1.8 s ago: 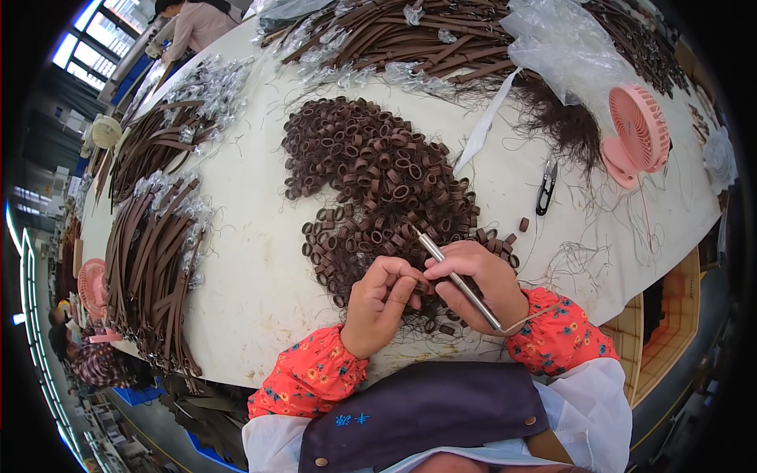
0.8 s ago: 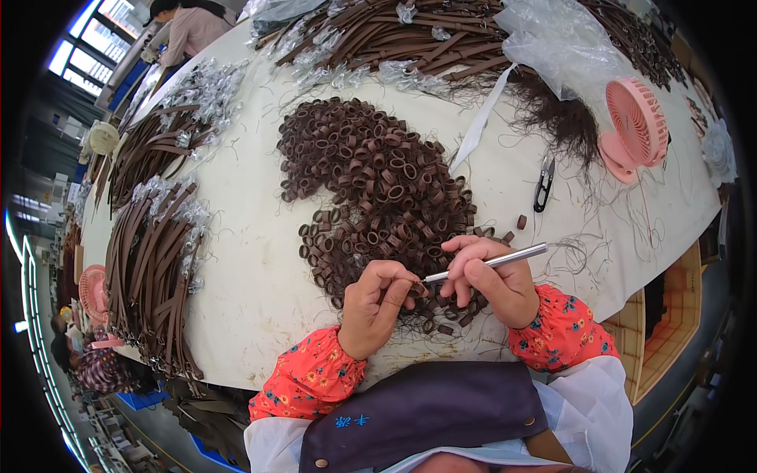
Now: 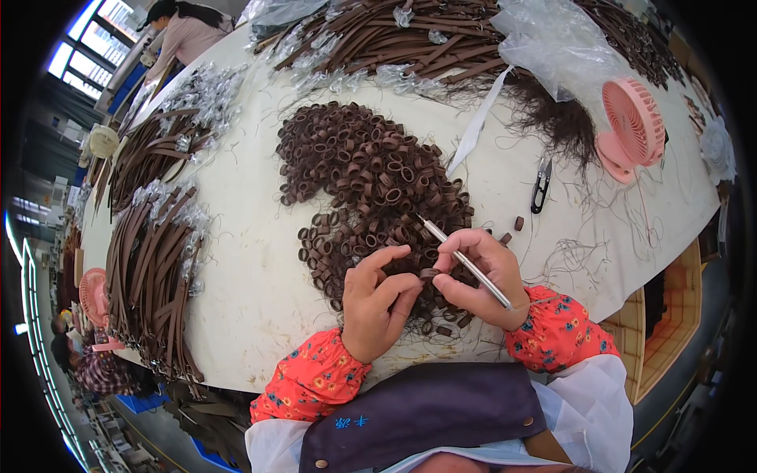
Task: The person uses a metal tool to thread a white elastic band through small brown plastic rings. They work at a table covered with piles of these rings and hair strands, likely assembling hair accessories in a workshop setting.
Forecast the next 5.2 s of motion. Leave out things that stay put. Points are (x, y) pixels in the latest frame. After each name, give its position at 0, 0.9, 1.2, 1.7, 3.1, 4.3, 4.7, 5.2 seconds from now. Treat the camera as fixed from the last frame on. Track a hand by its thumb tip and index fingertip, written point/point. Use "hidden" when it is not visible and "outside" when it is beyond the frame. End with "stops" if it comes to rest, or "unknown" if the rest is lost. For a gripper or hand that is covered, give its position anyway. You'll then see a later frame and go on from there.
silver pen-shaped metal tool: (466, 263) (461, 265) (461, 266) (460, 265) (481, 282) (497, 260) (458, 265) (483, 244)
small brown ring: (428, 273) (423, 279) (422, 281) (413, 276) (409, 275) hidden hidden hidden
left hand: (413, 285)/(410, 269) (421, 292)/(417, 277) (417, 292)/(415, 278) (407, 282)/(408, 276) (402, 279)/(403, 275) (378, 265)/(377, 258) (391, 278)/(391, 270) (364, 227)/(368, 219)
right hand: (439, 282)/(442, 248) (435, 284)/(440, 255) (435, 286)/(439, 258) (446, 270)/(441, 247) (459, 284)/(450, 288) (482, 260)/(465, 257) (440, 272)/(435, 258) (469, 240)/(453, 230)

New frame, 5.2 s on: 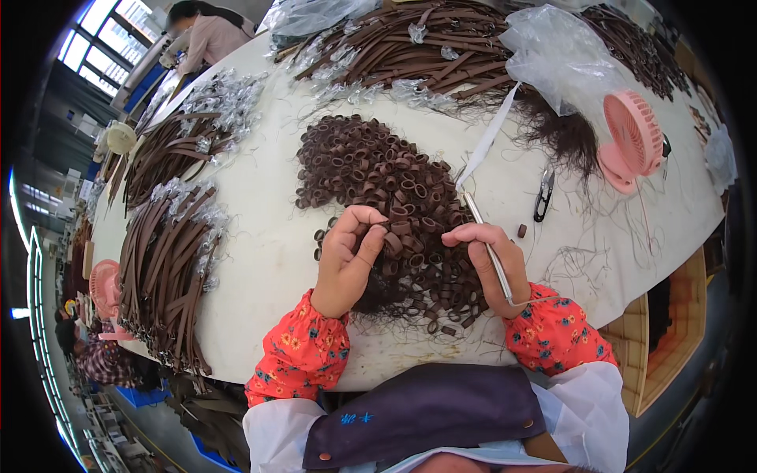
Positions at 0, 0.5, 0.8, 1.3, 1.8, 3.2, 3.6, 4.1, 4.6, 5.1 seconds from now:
silver pen-shaped metal tool: (488, 248) (512, 235) (511, 231) (513, 227) (460, 168) hidden hidden (664, 37) hidden (648, 15)
long white fabric band: (488, 136) (488, 136) (488, 136) (488, 136) (478, 132) outside (537, 42) (529, 87) (586, 89) (566, 72)
tangled bunch of brown rings and threads: (400, 231) (392, 198) (388, 196) (393, 208) (353, 211) (370, 229) stops
small brown ring: hidden hidden hidden hidden hidden (465, 184) (446, 168) (377, 198) (325, 222) (288, 240)
left hand: (380, 229)/(384, 222) (352, 141)/(362, 132) (339, 128)/(354, 118) (366, 169)/(369, 164) (271, 184)/(280, 176) (483, 172)/(478, 143) (448, 189)/(449, 167) (368, 220)/(381, 216) (343, 241)/(349, 243) (287, 247)/(293, 248)
right hand: (475, 244)/(461, 234) (498, 231)/(485, 222) (500, 229)/(487, 218) (500, 223)/(488, 215) (471, 178)/(456, 171) unknown

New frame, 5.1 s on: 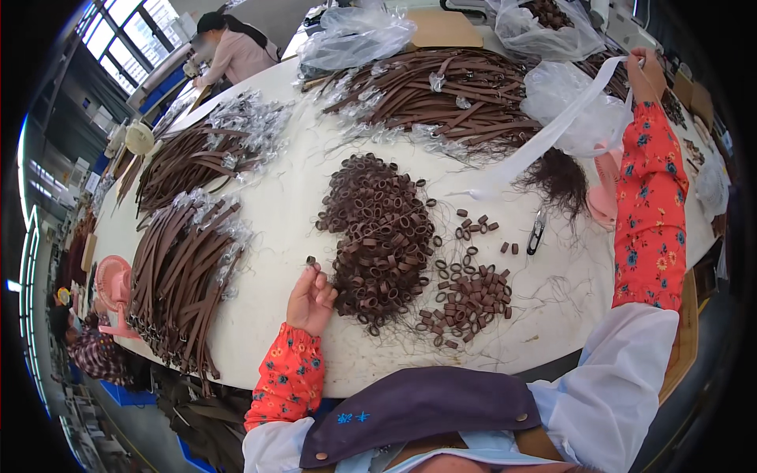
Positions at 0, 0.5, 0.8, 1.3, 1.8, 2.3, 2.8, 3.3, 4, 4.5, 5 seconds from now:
silver pen-shaped metal tool: (640, 63) (502, 150) (470, 204) (463, 275) (484, 274) (488, 273) (485, 273) (475, 290) (494, 274) (490, 277) (490, 282)
long white fabric band: (562, 121) (493, 166) (489, 158) stops
small brown ring: (311, 260) (368, 269) (403, 280) (432, 286) (453, 285) (457, 281) (457, 281) (446, 295) (442, 301) stops
left hand: (310, 266)/(315, 267) (362, 272)/(368, 273) (395, 284)/(399, 282) (422, 294)/(424, 288) (425, 295)/(428, 276) (409, 287)/(408, 286) (364, 286)/(376, 272) (434, 298)/(437, 287) (426, 295)/(427, 291) stops
right hand: (628, 51)/(630, 47) (490, 149)/(487, 146) (458, 210)/(453, 204) (441, 295)/(441, 279) (459, 289)/(462, 277) (462, 286)/(468, 275) (462, 288)/(466, 277) (453, 298)/(457, 289) (487, 274)/(470, 281) (480, 278)/(464, 286) (466, 289)/(463, 280)

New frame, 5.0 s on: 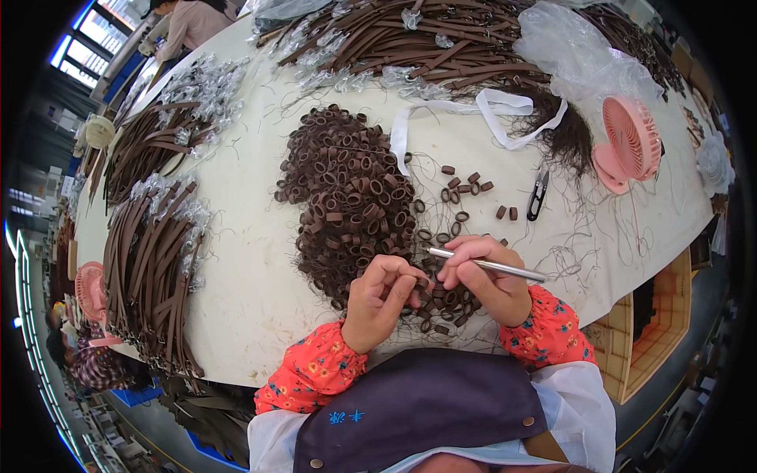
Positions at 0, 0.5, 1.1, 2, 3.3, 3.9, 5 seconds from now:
silver pen-shaped metal tool: (487, 265) (470, 271) (484, 259) (466, 269) (489, 256) (488, 265) (494, 256)
small brown ring: (426, 284) (421, 282) (420, 285) (431, 267) (413, 266) (416, 267) hidden
right hand: (457, 274)/(453, 263) (451, 274)/(443, 262) (472, 257)/(452, 272) (442, 274)/(448, 253) (473, 255)/(460, 247) (474, 265)/(458, 271) (475, 255)/(461, 251)

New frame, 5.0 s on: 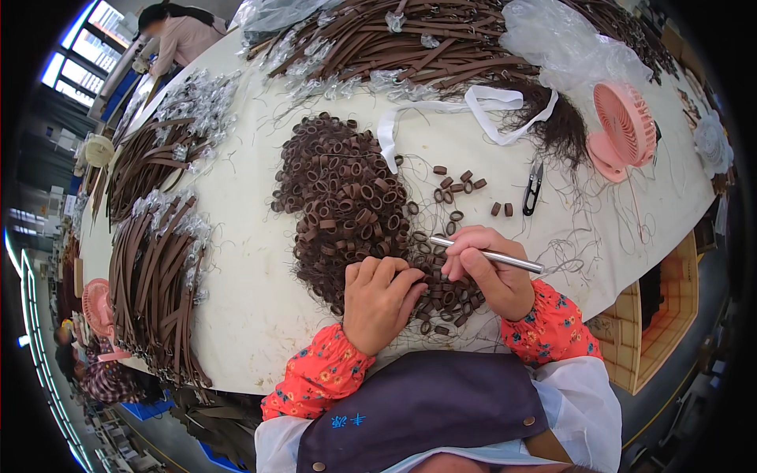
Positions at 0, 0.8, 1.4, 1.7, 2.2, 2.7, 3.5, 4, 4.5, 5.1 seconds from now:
silver pen-shaped metal tool: (487, 254) (452, 272) (456, 279) (449, 279) (481, 260) (482, 263) (450, 280) (479, 259) (454, 270) (451, 278)
left hand: (418, 287)/(420, 273) (413, 286)/(415, 270) (409, 286)/(415, 277) (403, 279)/(406, 273) (401, 279)/(405, 275) (401, 280)/(405, 275) (410, 282)/(414, 276) (398, 275)/(402, 274) (396, 274)/(399, 260) (410, 279)/(417, 271)
right hand: (468, 254)/(454, 251) (432, 288)/(428, 267) (433, 286)/(435, 271) (432, 282)/(430, 269) (472, 262)/(454, 276) (468, 269)/(451, 274) (436, 287)/(431, 272) (465, 266)/(451, 262) (435, 281)/(434, 261) (438, 281)/(432, 268)

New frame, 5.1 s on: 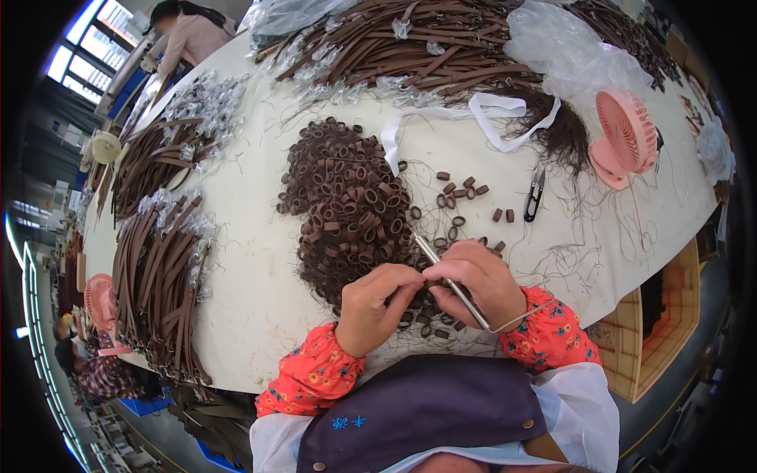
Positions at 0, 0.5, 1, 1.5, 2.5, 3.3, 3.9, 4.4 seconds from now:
silver pen-shaped metal tool: (452, 281) (463, 264) (483, 257) (482, 261) (477, 262) (442, 279) (455, 263) (482, 263)
small brown ring: (426, 281) (423, 282) (422, 285) (422, 284) (415, 287) (417, 282) (423, 276) (414, 271)
left hand: (412, 282)/(419, 274) (407, 276)/(413, 272) (406, 277)/(412, 274) (406, 278)/(410, 273) (402, 277)/(403, 271) (407, 279)/(407, 273) (416, 282)/(417, 274) (405, 275)/(408, 269)
right hand: (440, 284)/(434, 271) (453, 268)/(442, 250) (473, 255)/(456, 271) (458, 272)/(452, 266) (468, 261)/(452, 272) (428, 293)/(428, 267) (435, 280)/(434, 249) (473, 262)/(458, 270)

